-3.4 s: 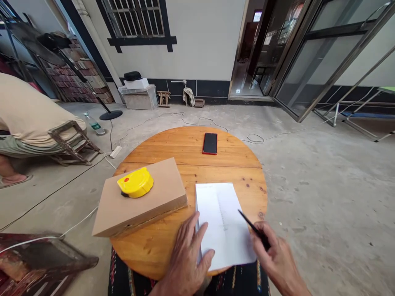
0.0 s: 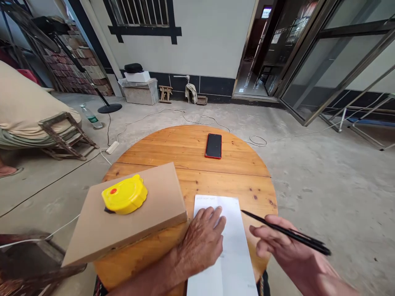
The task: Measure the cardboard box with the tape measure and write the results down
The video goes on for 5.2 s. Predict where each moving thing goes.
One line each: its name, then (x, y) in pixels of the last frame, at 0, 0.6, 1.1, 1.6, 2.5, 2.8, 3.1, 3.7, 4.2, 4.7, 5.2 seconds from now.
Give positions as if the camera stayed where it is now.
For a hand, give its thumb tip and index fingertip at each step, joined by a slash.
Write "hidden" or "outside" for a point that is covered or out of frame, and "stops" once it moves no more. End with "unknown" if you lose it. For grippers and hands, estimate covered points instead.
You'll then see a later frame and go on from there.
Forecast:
black pen: (286, 232) (242, 195) (238, 198) (239, 199) (236, 200) stops
left hand: (218, 237)/(227, 222) (226, 241)/(232, 220) (220, 233)/(223, 214) stops
right hand: (310, 246)/(269, 223) (234, 190)/(234, 194) (225, 194)/(223, 197) (224, 195)/(222, 200) stops

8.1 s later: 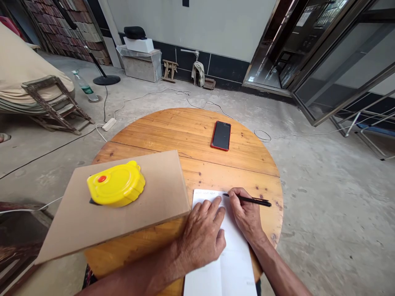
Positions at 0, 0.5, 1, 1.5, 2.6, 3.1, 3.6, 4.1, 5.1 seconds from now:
black pen: (248, 199) (247, 199) (251, 199) (249, 199) (253, 198) (254, 195) (266, 196) (267, 193) (259, 192)
left hand: (219, 230)/(226, 213) (219, 230)/(225, 213) (218, 230)/(226, 213) (220, 231)/(226, 211) (219, 230)/(227, 211) (219, 230)/(227, 214) (218, 231)/(227, 220) (218, 232)/(224, 222) (224, 246)/(227, 236)
right hand: (231, 192)/(228, 197) (231, 193)/(228, 199) (234, 192)/(231, 198) (233, 191)/(230, 197) (236, 190)/(233, 197) (240, 184)/(236, 185) (253, 184)/(249, 180) (258, 183)/(252, 179) (249, 184)/(245, 179)

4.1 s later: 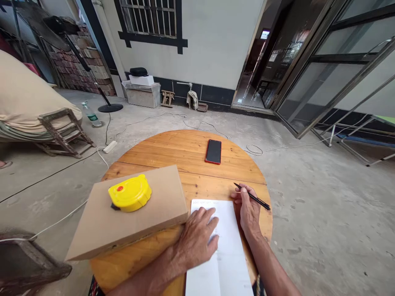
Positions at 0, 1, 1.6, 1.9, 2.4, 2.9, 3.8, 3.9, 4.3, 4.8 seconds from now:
black pen: (252, 197) (246, 197) (269, 220) (247, 227) (234, 204) stops
left hand: (214, 236)/(219, 226) (220, 248)/(222, 239) outside/(226, 274) outside/(223, 270) outside/(213, 262) (209, 280)/(219, 256) (224, 273)/(232, 246) (225, 277)/(231, 248) outside/(187, 274) (62, 256)/(32, 237)
right hand: (244, 188)/(240, 186) (236, 190)/(234, 186) (257, 213)/(251, 204) (250, 223)/(238, 209) (244, 219)/(228, 210) (232, 237)/(224, 227) (244, 235)/(237, 222) (242, 236)/(235, 223) (236, 240)/(229, 225) (185, 225)/(181, 203)

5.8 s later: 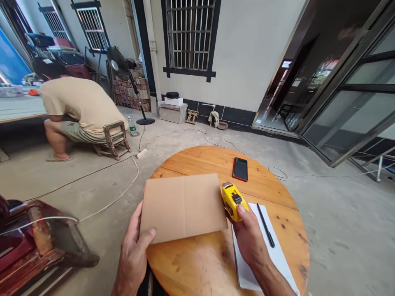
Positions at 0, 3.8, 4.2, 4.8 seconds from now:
yellow tape measure: (233, 201) (257, 212) (253, 209) (255, 212)
brown cardboard box: (184, 207) (198, 229) (195, 225) (192, 223)
left hand: (153, 223)/(145, 203) (154, 212)/(149, 194) (155, 213)/(157, 197) (156, 211)/(156, 198)
right hand: (237, 205)/(229, 192) (240, 207)/(231, 215) (243, 209)/(232, 215) (245, 210)/(237, 216)

